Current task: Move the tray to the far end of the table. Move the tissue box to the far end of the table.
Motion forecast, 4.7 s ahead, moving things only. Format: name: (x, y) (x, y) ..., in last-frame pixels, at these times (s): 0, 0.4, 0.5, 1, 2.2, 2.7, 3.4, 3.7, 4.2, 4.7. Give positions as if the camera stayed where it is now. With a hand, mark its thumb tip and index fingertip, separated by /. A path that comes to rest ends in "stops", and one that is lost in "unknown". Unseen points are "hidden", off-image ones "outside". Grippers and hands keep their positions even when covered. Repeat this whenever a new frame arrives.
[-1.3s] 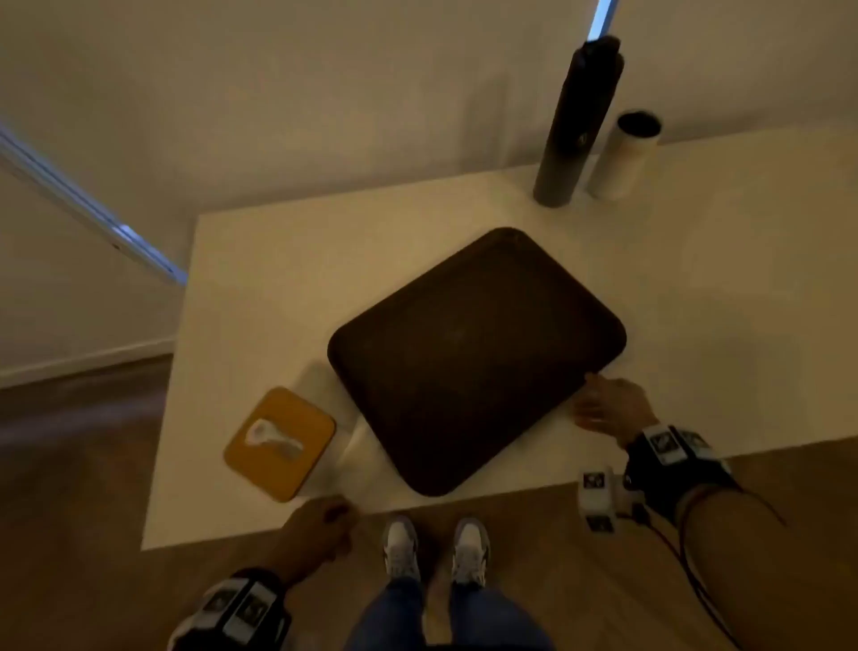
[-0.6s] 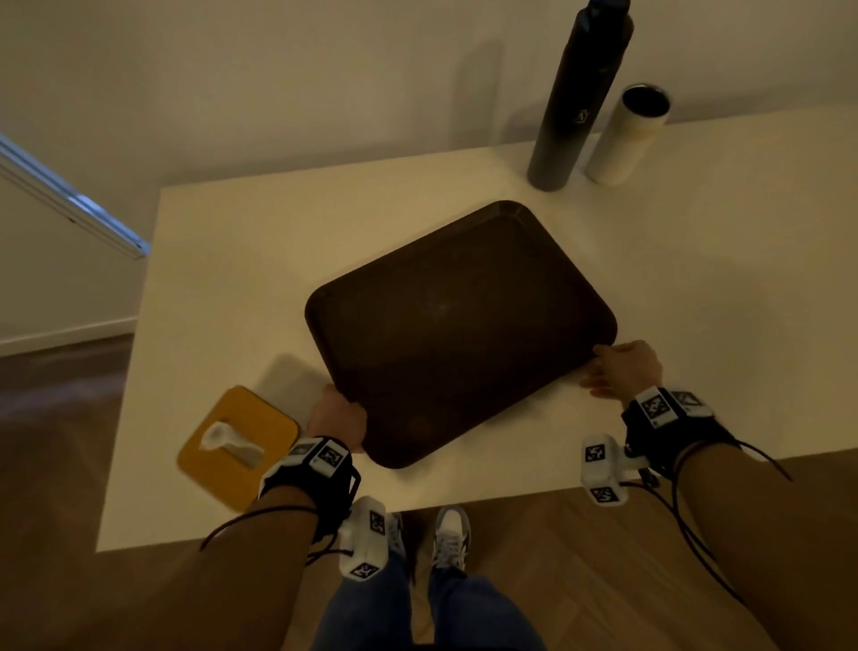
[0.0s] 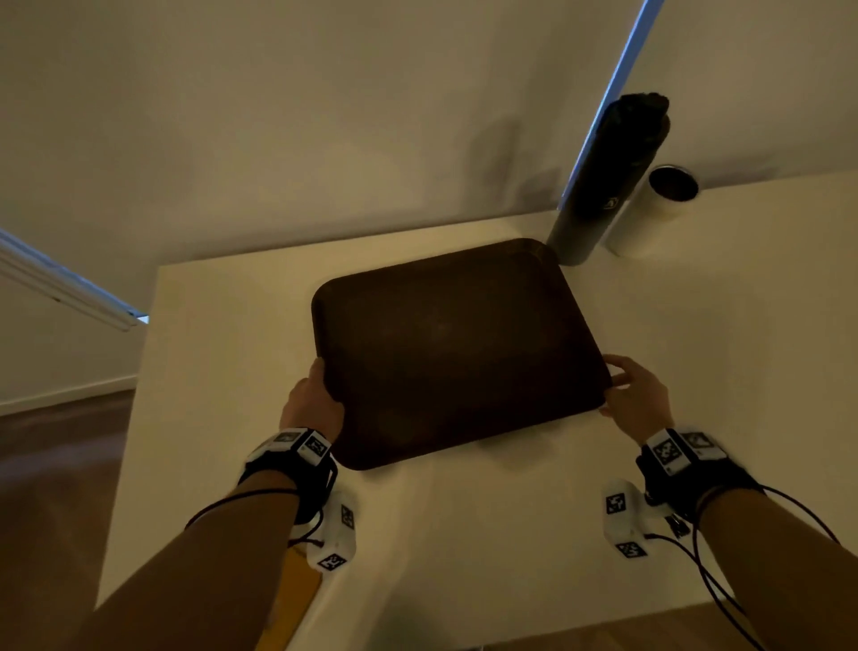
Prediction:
dark brown tray: (456, 352) (441, 319) (438, 315) (436, 306) (444, 296) stops
tissue box with orange lid: (279, 604) (279, 604) (279, 604) (279, 604) (279, 604) (261, 579) (193, 347) (189, 292) (193, 280) (186, 274)
left hand: (330, 397)/(319, 357) (310, 353)/(308, 313) (307, 348)/(306, 308) (305, 339)/(306, 299) (219, 471)/(227, 475) (196, 572)/(216, 571) (134, 322)/(143, 334) (135, 270)/(147, 280) (123, 283)/(124, 286) (133, 294)/(131, 280)
right hand: (610, 392)/(598, 361) (583, 370)/(577, 338) (578, 365)/(574, 333) (574, 355)/(571, 324) (432, 446)/(430, 426) (296, 569)/(293, 544) (203, 319)/(204, 317) (199, 263)/(202, 267) (211, 253)/(216, 248) (209, 263)/(200, 252)

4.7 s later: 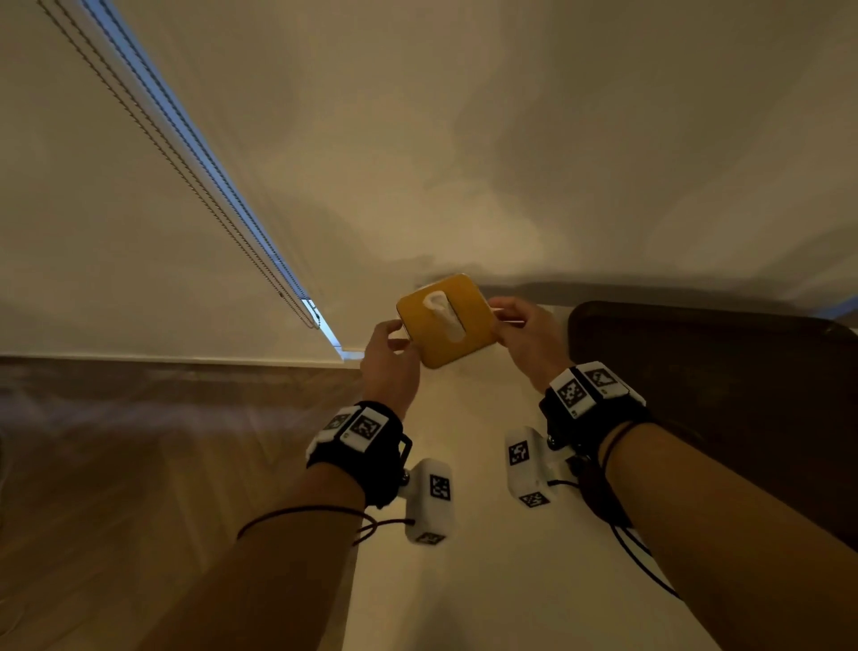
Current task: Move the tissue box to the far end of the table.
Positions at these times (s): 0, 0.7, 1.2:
left hand: (418, 344)/(407, 323) (399, 314)/(406, 291) (395, 314)/(400, 290)
right hand: (492, 322)/(483, 306) (473, 329)/(478, 293) (472, 329)/(476, 292)

